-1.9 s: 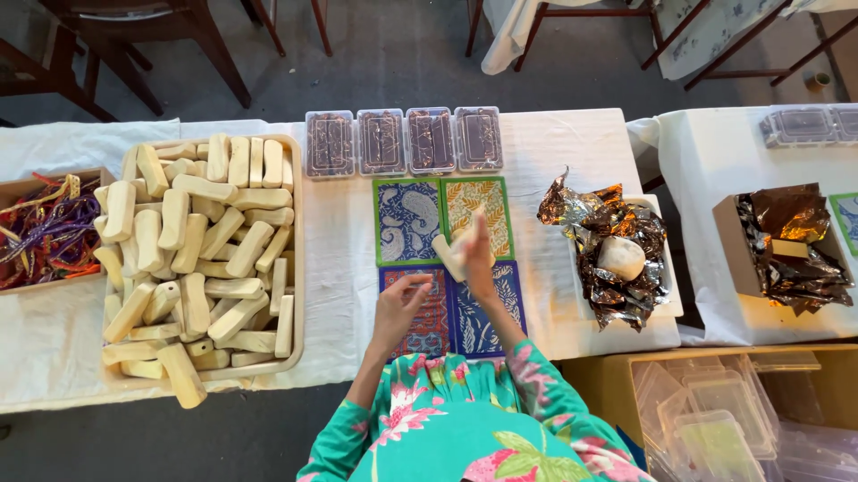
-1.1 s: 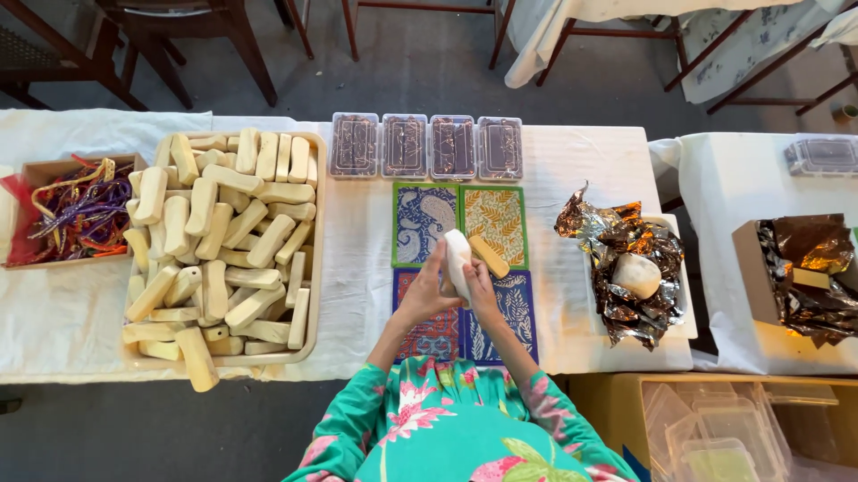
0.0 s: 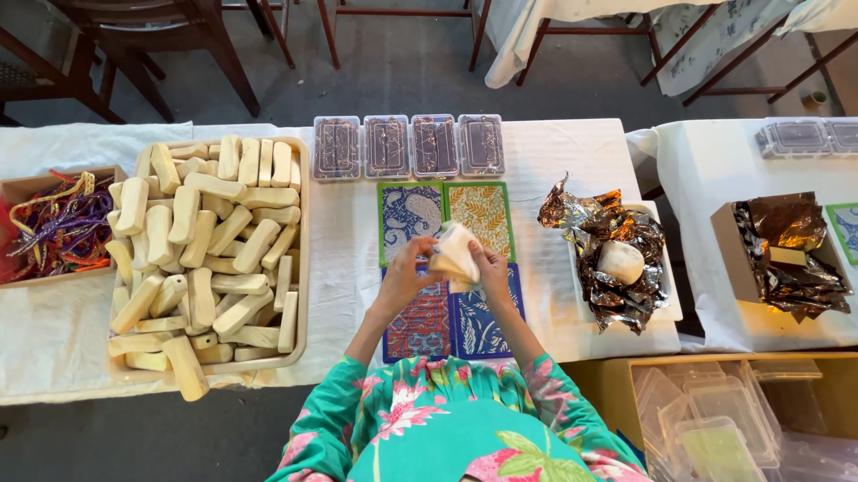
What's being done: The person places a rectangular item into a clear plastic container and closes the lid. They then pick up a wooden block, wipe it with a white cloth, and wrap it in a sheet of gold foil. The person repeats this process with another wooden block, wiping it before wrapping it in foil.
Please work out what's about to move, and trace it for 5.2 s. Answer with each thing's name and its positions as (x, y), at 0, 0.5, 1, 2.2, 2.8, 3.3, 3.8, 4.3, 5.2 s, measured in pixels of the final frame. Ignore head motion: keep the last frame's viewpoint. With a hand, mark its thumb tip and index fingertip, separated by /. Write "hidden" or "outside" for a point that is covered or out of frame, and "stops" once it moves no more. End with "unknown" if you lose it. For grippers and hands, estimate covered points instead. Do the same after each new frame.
white cloth: (457, 252) (486, 234) (462, 240) (452, 237) (444, 241) (471, 233) (473, 238) (471, 239) (457, 241)
pale wooden block: (446, 264) (464, 284) (457, 268) (438, 253) (443, 257) (446, 260) (441, 269) (463, 265) (440, 266)
left hand: (448, 276)/(434, 241) (456, 311)/(454, 285) (457, 292)/(427, 256) (438, 256)/(432, 230) (456, 271)/(413, 223) (423, 258)/(419, 254) (429, 274)/(425, 262) (453, 267)/(449, 246) (463, 276)/(423, 232)
right hand: (473, 243)/(461, 249) (496, 232)/(484, 231) (471, 238)/(470, 230) (464, 238)/(452, 239) (456, 248)/(454, 238) (474, 242)/(477, 237) (466, 256)/(483, 231) (481, 244)/(470, 255) (464, 250)/(459, 245)

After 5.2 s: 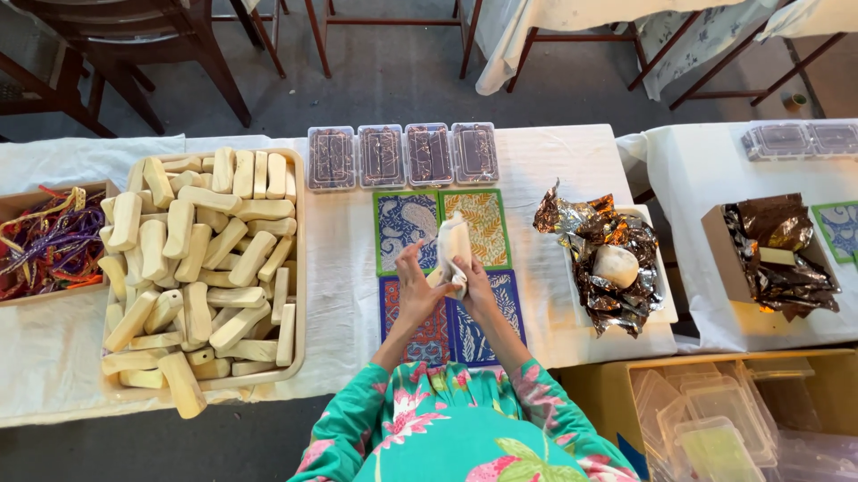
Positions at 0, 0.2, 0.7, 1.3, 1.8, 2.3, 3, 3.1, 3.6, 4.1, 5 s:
white cloth: (453, 249) (451, 264) (485, 244) (440, 253) (467, 242) (444, 252) (473, 246) (467, 249) (456, 245) (448, 258) (383, 254)
pale wooden block: (437, 276) (451, 260) (432, 282) (432, 282) (432, 282) (424, 278) (416, 274) (409, 263) (440, 271) stops
yellowish wooden block: hidden hidden (476, 287) (463, 277) (453, 269) (439, 274) (461, 255) stops
left hand: (460, 284)/(419, 241) (457, 290)/(436, 241) (475, 312)/(469, 284) (457, 298)/(430, 254) (431, 274)/(418, 246) (455, 296)/(431, 245) (415, 290)/(403, 267) (410, 282)/(401, 262) (453, 286)/(428, 248) (447, 291)/(440, 256) (384, 260)/(375, 246)
right hand: (460, 258)/(455, 253) (457, 266)/(450, 267) (502, 245)/(488, 247) (446, 265)/(459, 244) (478, 249)/(472, 248) (453, 264)/(444, 260) (483, 252)/(474, 250) (485, 253)/(471, 247) (463, 247)/(455, 243) (451, 268)/(452, 270) (452, 260)/(448, 247)

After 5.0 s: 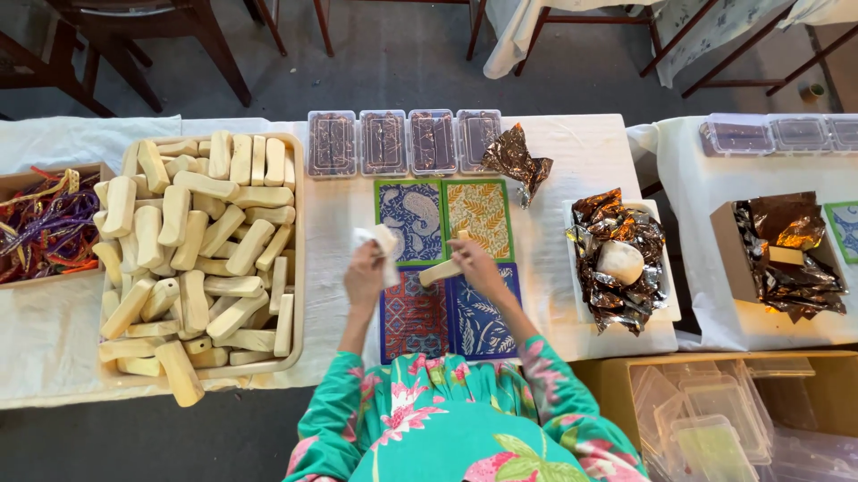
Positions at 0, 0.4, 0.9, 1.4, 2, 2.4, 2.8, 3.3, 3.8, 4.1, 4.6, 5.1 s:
white cloth: (382, 249) (334, 252) (334, 260) stops
pale wooden block: (440, 272) (440, 268) (440, 268) (440, 268) (440, 268) (440, 268) (440, 268) (444, 271) (422, 253) (425, 255) (424, 252) (442, 257)
gold and silver foil sheet: (516, 161) (516, 161) (496, 169) (591, 213) (593, 210) (589, 213) (593, 205) stops
left hand: (383, 255)/(373, 240) (368, 274)/(350, 251) (398, 266)/(387, 251) (415, 276)/(411, 262) (415, 281)/(414, 270) (412, 282)/(411, 271) (412, 282)/(412, 272) (434, 285)/(423, 260) (429, 266)/(423, 261) (429, 266)/(431, 260) (426, 261)/(431, 259) (441, 266)/(444, 261)
right hand: (453, 256)/(449, 242) (498, 212)/(508, 188) (513, 191)/(518, 185) (587, 240)/(585, 232) (594, 238)/(599, 211) (571, 234)/(571, 233) (581, 223)/(588, 213) (558, 235)/(571, 219) (459, 268)/(474, 240) (481, 253)/(474, 237) (478, 248)/(472, 233) (460, 255)/(450, 242)

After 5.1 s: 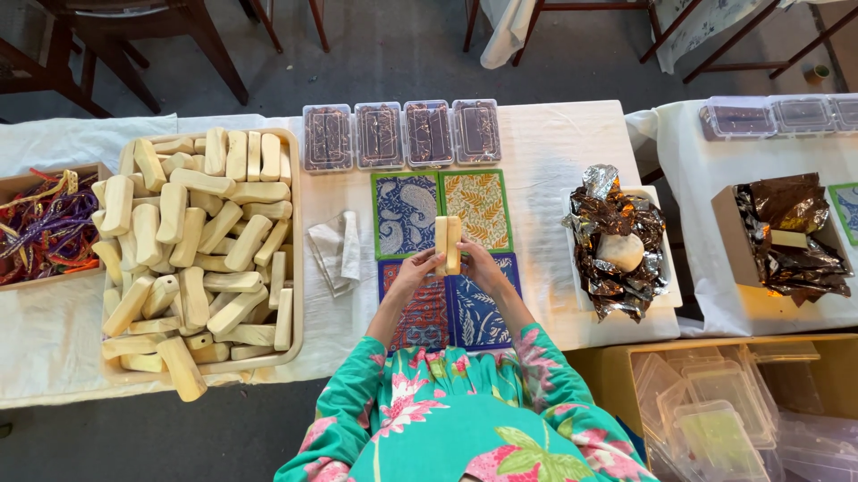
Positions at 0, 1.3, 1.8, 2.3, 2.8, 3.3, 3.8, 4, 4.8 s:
yellowish wooden block: (453, 245) (451, 257) (449, 264) (445, 266) (448, 265) (451, 256) stops
left hand: (440, 254)/(443, 249) (436, 268)/(421, 240) (430, 269)/(433, 248) (429, 269)/(427, 252) (434, 268)/(437, 246) (434, 258)/(436, 237) (439, 259)/(430, 230) (432, 256)/(420, 241) (410, 268)/(409, 263)
right hand: (458, 242)/(449, 230) (449, 261)/(468, 209) (458, 270)/(453, 247) (458, 271)/(452, 247) (463, 270)/(456, 246) (466, 261)/(460, 240) (460, 257)/(467, 225) (533, 206)/(548, 188) (579, 198)/(606, 181)

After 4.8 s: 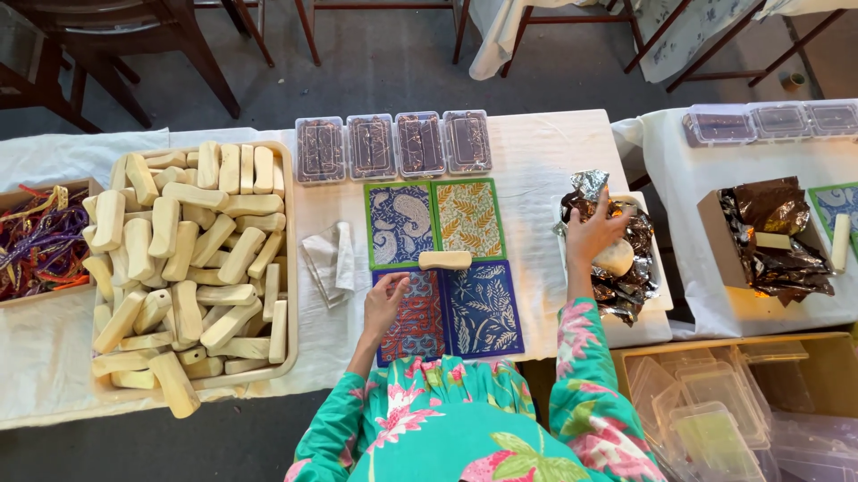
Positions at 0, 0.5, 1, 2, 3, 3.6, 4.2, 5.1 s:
pale wooden block: (445, 258) (445, 258) (445, 258) (445, 258) hidden hidden (453, 258) (459, 240)
gold and silver foil sheet: (587, 195) (573, 201) (549, 188) (423, 231) (430, 211) (432, 224) (412, 220) (411, 233)
left hand: (408, 280)/(407, 275) (408, 281)/(408, 276) (408, 284)/(409, 279) (405, 224)/(405, 220) (424, 246)/(415, 219) (425, 261)/(413, 221) (409, 257)/(394, 223) (412, 266)/(399, 231)
right hand: (574, 207)/(599, 190) (573, 224)/(574, 211) (533, 221)/(547, 204) (475, 219)/(480, 209) (469, 247)/(464, 229) (467, 261)/(465, 220) (446, 268)/(454, 239) (458, 263)/(465, 246)

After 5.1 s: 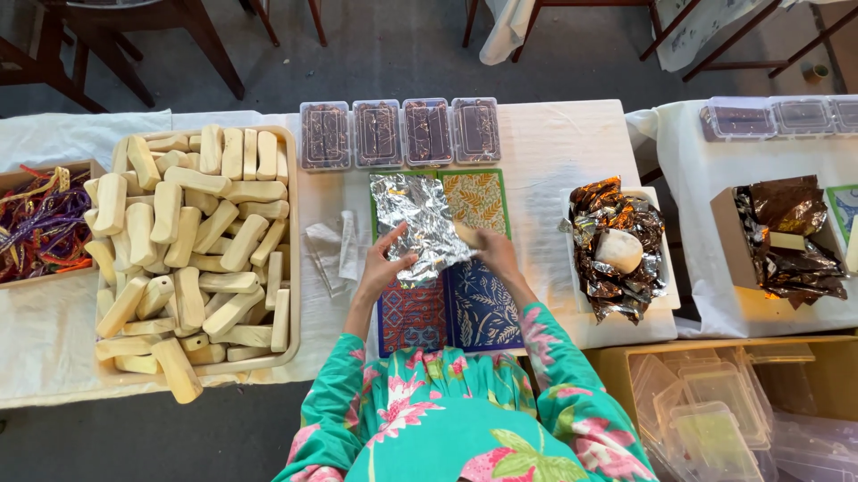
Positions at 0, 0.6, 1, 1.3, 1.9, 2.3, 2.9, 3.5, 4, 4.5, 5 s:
pale wooden block: (466, 234) (461, 230) (460, 240) (461, 249) (455, 262) stops
yellowish wooden block: (457, 245) (456, 237) (454, 247) (457, 256) (456, 271) stops
gold and silver foil sheet: (417, 225) (445, 241) (446, 240) (448, 242) (440, 227) stops
left hand: (417, 259)/(405, 223) (439, 270)/(429, 238) (450, 269)/(432, 226) (445, 262)/(456, 244) (452, 291)/(434, 242) (435, 295)/(438, 233) (438, 276)/(441, 250) (437, 278)/(441, 252) (441, 278)/(443, 252) (432, 300)/(444, 287) (442, 284)/(441, 274)
right hand: (465, 256)/(471, 239) (466, 252)/(469, 235) (466, 262)/(467, 244) (467, 268)/(464, 251) (471, 279)/(462, 253) (463, 277)/(460, 250) (477, 278)/(488, 247) (484, 268)/(482, 258) (461, 281)/(457, 250) stops

